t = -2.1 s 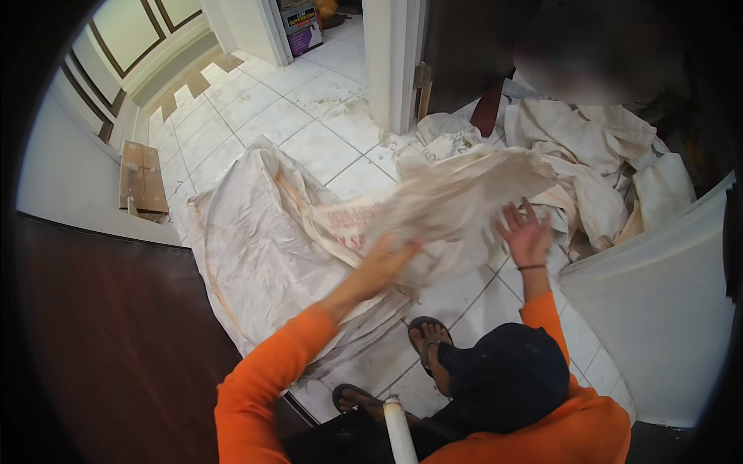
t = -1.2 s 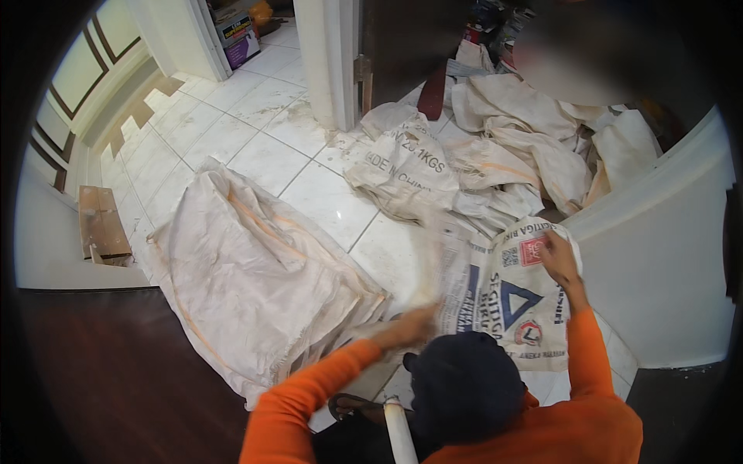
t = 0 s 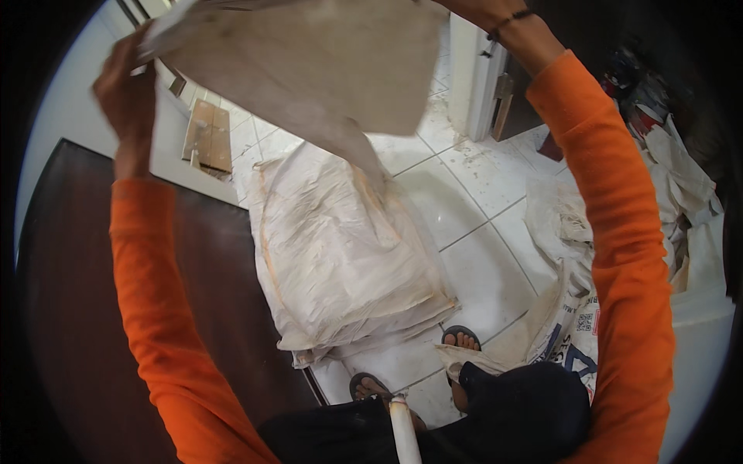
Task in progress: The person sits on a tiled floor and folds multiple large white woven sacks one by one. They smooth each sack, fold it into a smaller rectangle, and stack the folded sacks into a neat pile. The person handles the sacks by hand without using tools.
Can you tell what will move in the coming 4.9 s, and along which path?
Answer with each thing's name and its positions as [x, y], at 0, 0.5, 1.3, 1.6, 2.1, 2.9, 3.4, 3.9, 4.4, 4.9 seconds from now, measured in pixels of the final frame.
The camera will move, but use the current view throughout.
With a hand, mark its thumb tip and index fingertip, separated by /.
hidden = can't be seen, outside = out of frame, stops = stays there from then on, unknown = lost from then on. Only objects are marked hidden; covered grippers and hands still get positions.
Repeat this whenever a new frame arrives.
magnesium sulphate sack with black lettering: [308, 70] [286, 191] [310, 225] [301, 224] [318, 213] [335, 234] stops
pinkish woven sack with orange edge: [578, 215] [578, 215] [578, 215] [578, 215] [578, 215] [564, 200] [339, 184] [248, 115] [278, 153] [321, 189]
left hand: [150, 49]/[154, 17] [235, 314]/[235, 293] [275, 351]/[283, 330] [304, 280]/[272, 243] [323, 292]/[293, 269] [354, 307]/[344, 271] [313, 233]/[302, 201] [93, 113]/[110, 108] [212, 73]/[206, 62] [288, 262]/[284, 270]
right hand: outside [366, 231]/[345, 215] [408, 275]/[397, 265] [335, 238]/[322, 201] [331, 228]/[330, 203] [546, 202]/[547, 187] [378, 275]/[382, 207] [385, 164]/[380, 144] [343, 207]/[342, 204] [373, 228]/[375, 225]

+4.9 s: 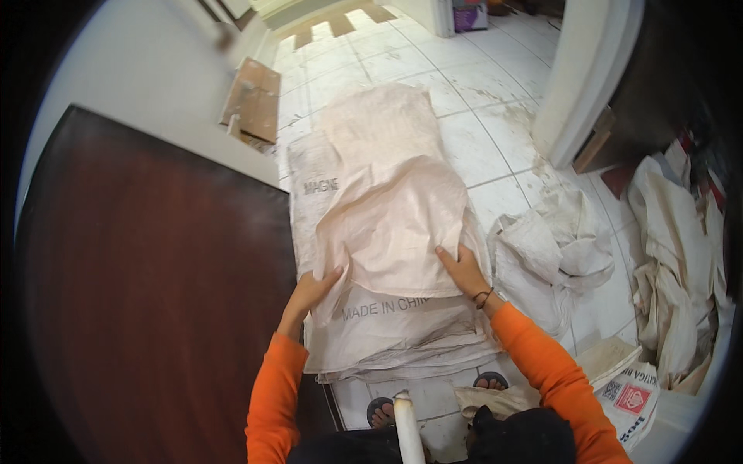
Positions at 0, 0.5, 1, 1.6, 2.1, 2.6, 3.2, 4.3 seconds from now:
pinkish woven sack with orange edge: [389, 197] [267, 113] [362, 239] [390, 236] stops
white sack with black handwriting: [551, 255] [551, 255] [551, 255] [551, 255] [559, 254] [522, 179] [337, 215] [364, 262]
left hand: [333, 269]/[326, 272] [167, 204]/[152, 180] [291, 315]/[279, 305] [345, 320]/[336, 294] [451, 303]/[466, 262] [412, 60]/[413, 17] [201, 13]/outside [297, 329]/[289, 319]
right hand: [439, 250]/[440, 245] [413, 111]/[426, 86] [447, 270]/[462, 241] [453, 274]/[456, 253] [613, 206]/[610, 189] unknown

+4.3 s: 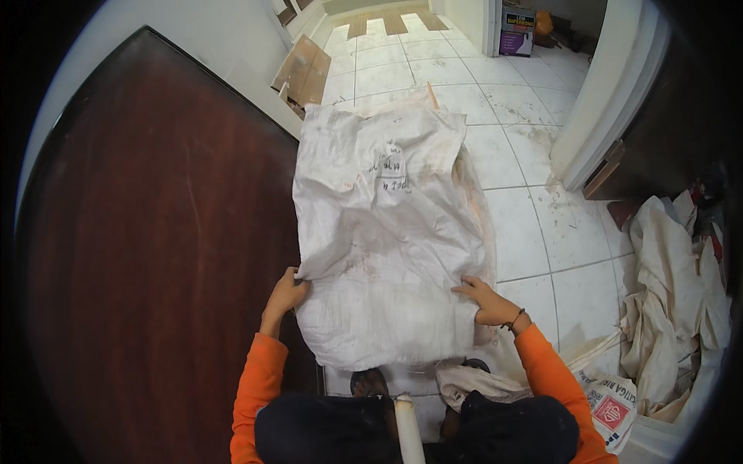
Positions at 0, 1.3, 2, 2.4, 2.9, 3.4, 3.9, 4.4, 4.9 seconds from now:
white sack with black handwriting: [383, 232] [401, 218] [392, 200] [399, 199] [394, 226] [398, 229] [400, 217] [406, 221] [406, 221]
cream woven sack with frayed edge: [668, 255] [668, 255] [668, 255] [668, 255] [668, 255] [668, 255] [668, 255] [668, 255] [665, 273]
left hand: [307, 279]/[300, 270] [312, 141]/[305, 147] [340, 225]/[345, 233] [328, 227]/[335, 230] [316, 237]/[334, 233] [311, 286]/[301, 264] [406, 270]/[394, 243] [399, 289]/[401, 260] [375, 317]/[382, 289]
right hand: [473, 313]/[456, 290] [438, 131]/[437, 105] [445, 246]/[436, 237] [479, 178]/[456, 178] [403, 324]/[389, 281] [460, 271]/[459, 250] [431, 294]/[431, 270] [474, 293]/[474, 276] [663, 303]/[690, 306]

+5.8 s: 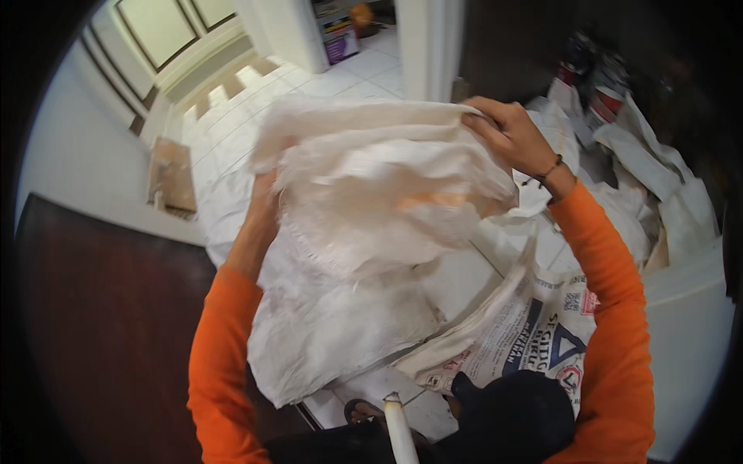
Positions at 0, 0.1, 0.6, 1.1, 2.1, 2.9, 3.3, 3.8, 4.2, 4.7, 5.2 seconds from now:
cream woven sack with frayed edge: [383, 186] [359, 186] [350, 136] [146, 183] [245, 254] [290, 249] stops
white sack with central orange stripe: [551, 133] [551, 133] [551, 133] [551, 133] [551, 133] [551, 133] [517, 145] [290, 119] [109, 151] [241, 244] [276, 264]
left hand: [280, 161]/[289, 156] [268, 157]/[278, 153] [191, 73]/[213, 64] [65, 250]/[73, 211] [234, 362]/[242, 340] [294, 321]/[283, 297] [265, 311]/[261, 290] [346, 149]/[213, 112] [98, 178]/[66, 164] [203, 324]/[208, 297] [243, 362]/[241, 347]
right hand: [474, 120]/[467, 108] [457, 136]/[457, 110] [363, 75]/[357, 61] [221, 107]/[221, 58] [300, 233]/[299, 225] [524, 186]/[526, 160] [512, 142]/[513, 133] outside [151, 103]/[115, 89] [329, 208]/[307, 206] [363, 232]/[341, 228]

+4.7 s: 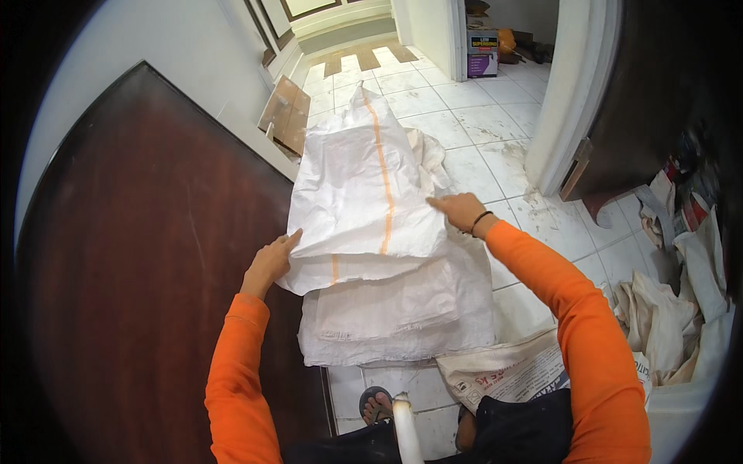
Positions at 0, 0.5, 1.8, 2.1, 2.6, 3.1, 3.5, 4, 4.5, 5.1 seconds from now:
white sack with central orange stripe: [360, 197] [385, 231] [396, 228] [396, 228] [396, 228] [396, 228] hidden hidden hidden hidden
white sack with orange side stripe: [656, 325] [656, 325] [647, 295] [589, 152] [183, 25] [366, 199] [375, 216] [368, 216] [375, 238] [367, 224]
left hand: [280, 250]/[297, 229] [303, 301]/[308, 287] [341, 278]/[347, 256] [412, 251]/[412, 212] [221, 82]/[233, 92] [291, 270]/[313, 253] [342, 340]/[348, 315] [382, 277]/[349, 240] [396, 338]/[356, 310] [396, 334]/[360, 309]
right hand: [449, 207]/[431, 196] [470, 242]/[454, 229] [651, 282]/[660, 275] [619, 142]/[617, 133] [369, 13]/outside [432, 224]/[414, 218] [467, 270]/[454, 254] [349, 222]/[329, 185] [372, 215]/[374, 181] [330, 203]/[325, 173]

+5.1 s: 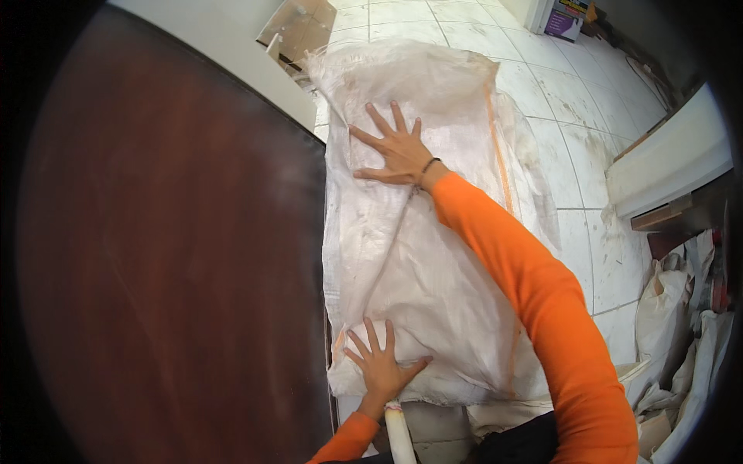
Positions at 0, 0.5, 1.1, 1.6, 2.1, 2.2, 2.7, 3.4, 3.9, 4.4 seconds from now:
white sack with orange side stripe: [418, 220] [412, 232] [463, 236] [463, 236] [463, 236] [463, 236] [463, 236] [463, 236] [463, 236] hidden
small white sack with orange stripe: [662, 313] [662, 313] [662, 313] [662, 313] [649, 314] [652, 315] [716, 301] outside [433, 248] [428, 303]
left hand: [430, 361]/[388, 323] [427, 365]/[400, 333] [392, 338]/[376, 328] [393, 361]/[394, 355] [414, 351]/[421, 339] [433, 347]/[442, 335] [655, 383]/[706, 306] unknown
right hand: [360, 172]/[357, 123] [362, 154]/[369, 124] [654, 339]/[666, 327] [631, 355]/[646, 345] [613, 341]/[622, 330] [628, 338]/[633, 330] unknown

